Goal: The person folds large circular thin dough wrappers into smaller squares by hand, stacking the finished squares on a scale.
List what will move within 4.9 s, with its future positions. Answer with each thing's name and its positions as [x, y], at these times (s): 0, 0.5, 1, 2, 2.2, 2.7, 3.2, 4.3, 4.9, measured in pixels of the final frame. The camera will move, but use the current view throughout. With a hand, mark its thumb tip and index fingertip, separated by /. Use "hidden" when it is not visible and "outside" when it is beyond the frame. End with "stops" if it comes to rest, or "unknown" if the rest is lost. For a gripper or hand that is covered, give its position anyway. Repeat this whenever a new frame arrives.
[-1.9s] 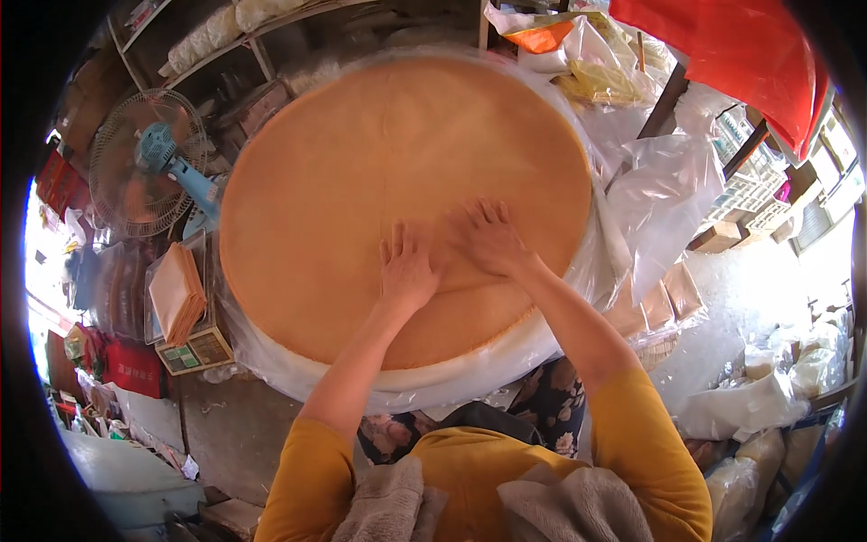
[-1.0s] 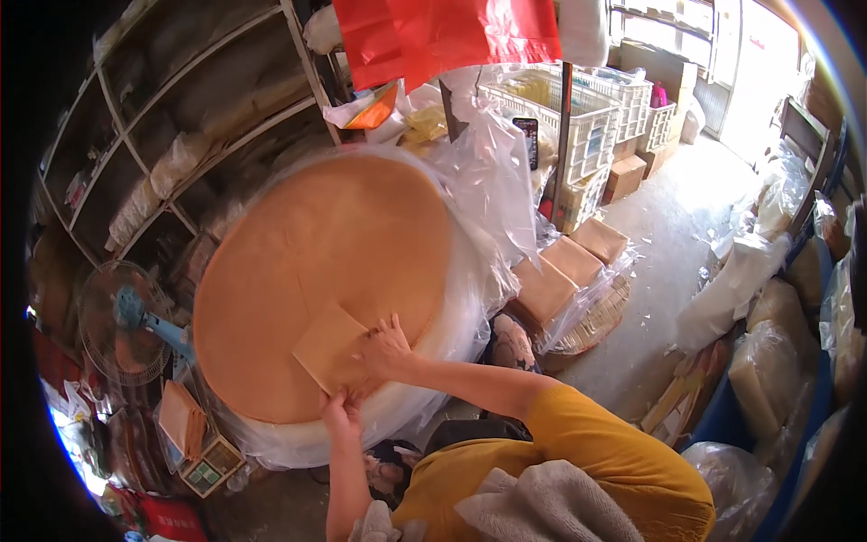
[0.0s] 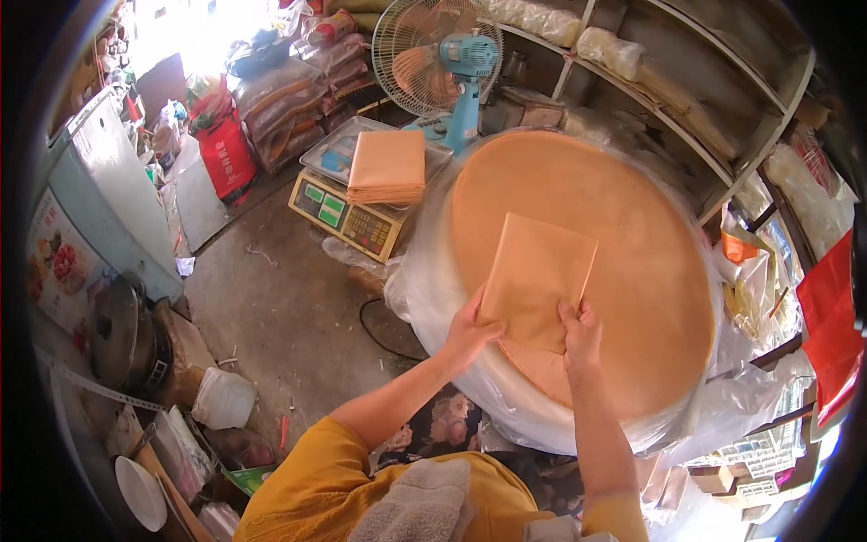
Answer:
folded square dough wrapper: [538, 282] [507, 251] [390, 153] stops
thin orange dough wrapper: [596, 264] [596, 264] [596, 264] [576, 276] [577, 276] [586, 262] [598, 166] [596, 259] [596, 251]
left hand: [507, 324]/[499, 282] [465, 230]/[474, 201] [365, 162]/[359, 145] [482, 335]/[500, 330] [479, 346]/[495, 342] [521, 329]/[530, 306] [522, 328]/[527, 295] [530, 342]/[541, 308] [501, 291]/[512, 271]
right hand: [563, 302]/[564, 295] [600, 265]/[591, 243] [618, 400]/[626, 384] [526, 366]/[531, 363] [522, 361]/[528, 359] [533, 318]/[541, 304] [673, 229]/[669, 210] [598, 377]/[602, 366] [594, 360]/[593, 351]

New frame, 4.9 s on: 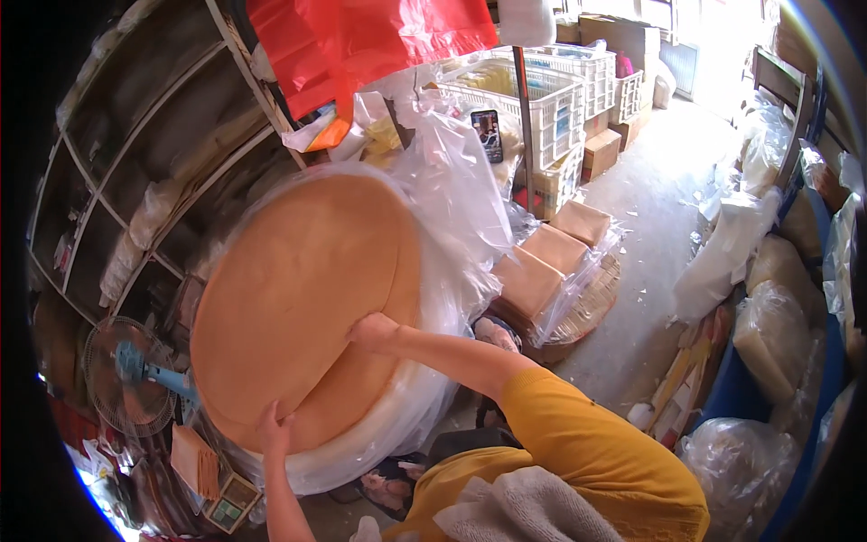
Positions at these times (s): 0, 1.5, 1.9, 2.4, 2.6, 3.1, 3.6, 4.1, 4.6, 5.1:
thin orange dough wrapper: [301, 291] [297, 306] [297, 306] [309, 322] [318, 325] [319, 337] [319, 342] [318, 333] [327, 331] [343, 322]
left hand: [289, 416]/[277, 401] [302, 365]/[286, 356] [264, 390]/[252, 381] [233, 372]/[226, 359] [240, 350]/[234, 332] [217, 351]/[215, 343] [234, 352]/[231, 343] unknown
right hand: [364, 343]/[358, 341] [367, 314]/[359, 309] [381, 293]/[370, 282] [382, 263]/[371, 251] [385, 242]/[379, 225] [395, 212]/[389, 207] [408, 242]/[381, 246] [328, 297]/[312, 286] [382, 251]/[374, 239] [374, 292]/[373, 284]

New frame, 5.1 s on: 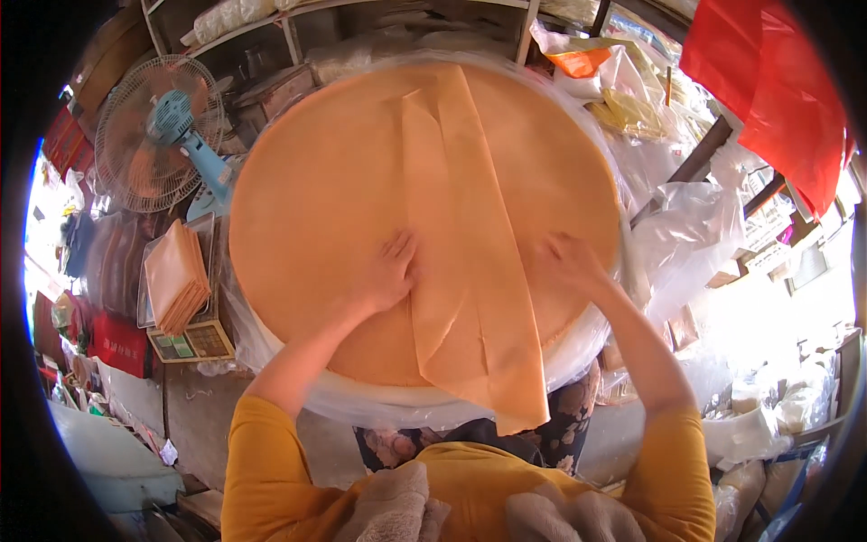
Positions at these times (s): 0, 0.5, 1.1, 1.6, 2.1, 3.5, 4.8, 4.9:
thin orange dough wrapper: [463, 244] [459, 241] [468, 260] [477, 236] [476, 238] [474, 226] [473, 252] [477, 247]
left hand: [422, 270]/[412, 233] [442, 291]/[421, 247] [408, 319]/[423, 282] [420, 302]/[413, 295] [426, 301]/[416, 291] [427, 176]/[422, 178] [444, 326]/[458, 290] [439, 320]/[459, 291]
right hand: [541, 259]/[541, 247] [471, 226]/[485, 199] [518, 322]/[503, 297] [516, 294]/[521, 287] [511, 248]/[523, 256] [510, 189]/[513, 188] [531, 274]/[507, 247] [536, 277]/[512, 253]

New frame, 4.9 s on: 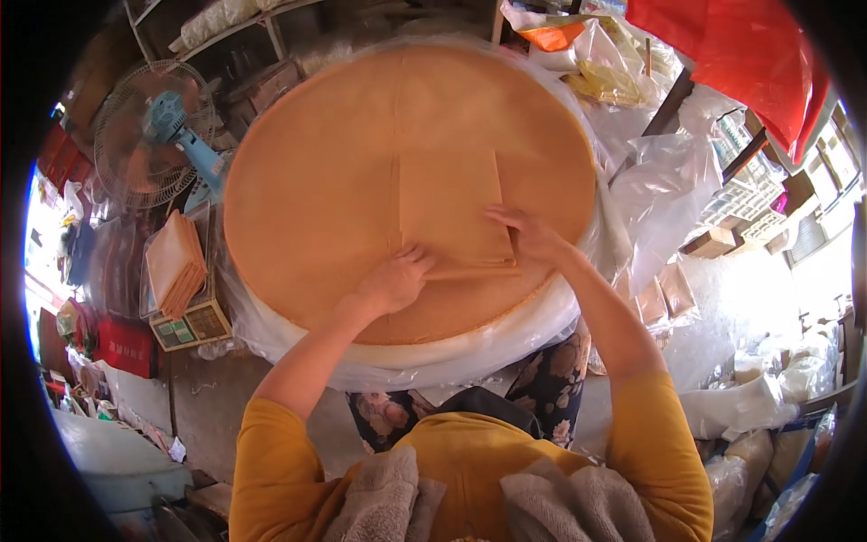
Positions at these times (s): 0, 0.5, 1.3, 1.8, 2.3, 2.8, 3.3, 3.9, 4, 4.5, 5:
thin orange dough wrapper: [452, 213] [457, 241] [450, 227] [451, 228] [407, 266] [189, 242] [171, 248] [164, 259] stops
left hand: [420, 283]/[437, 254] [403, 290]/[407, 268] [449, 235]/[426, 204] [439, 234]/[403, 204] [398, 311]/[368, 275] [186, 286]/[163, 266] [164, 274]/[156, 261] [370, 324]/[361, 298] [384, 333]/[376, 304] [391, 331]/[377, 302] [378, 337]/[380, 317]
right hand: [513, 239]/[487, 217] [513, 265]/[509, 249] [474, 222]/[467, 187] [472, 225]/[473, 199] [445, 276]/[453, 260] [435, 261]/[435, 249] [520, 290]/[517, 282] [423, 329]/[424, 322] [419, 332]/[420, 324] [426, 321]/[428, 317] [423, 318]/[428, 316]

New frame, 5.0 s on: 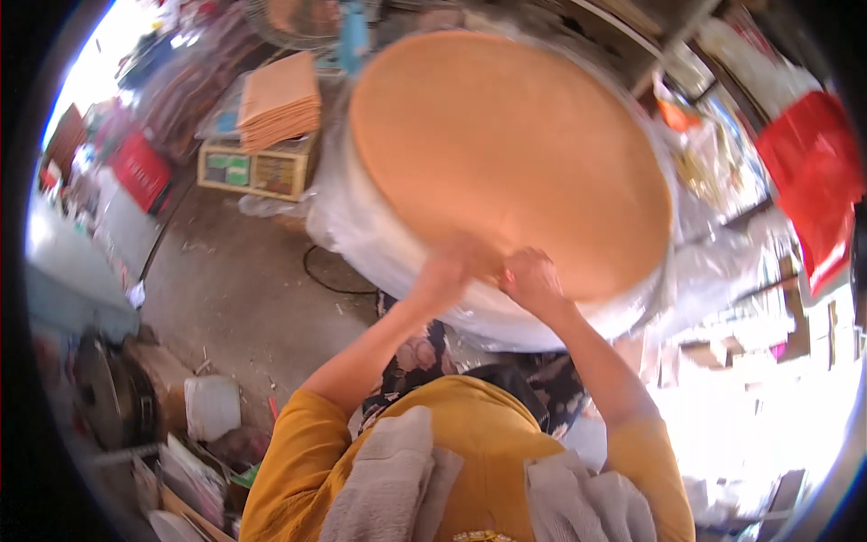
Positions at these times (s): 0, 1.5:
thin orange dough wrapper: [512, 160] [571, 184]
left hand: [471, 270]/[486, 253] [556, 133]/[556, 140]
right hand: [509, 276]/[515, 277] [655, 396]/[656, 376]

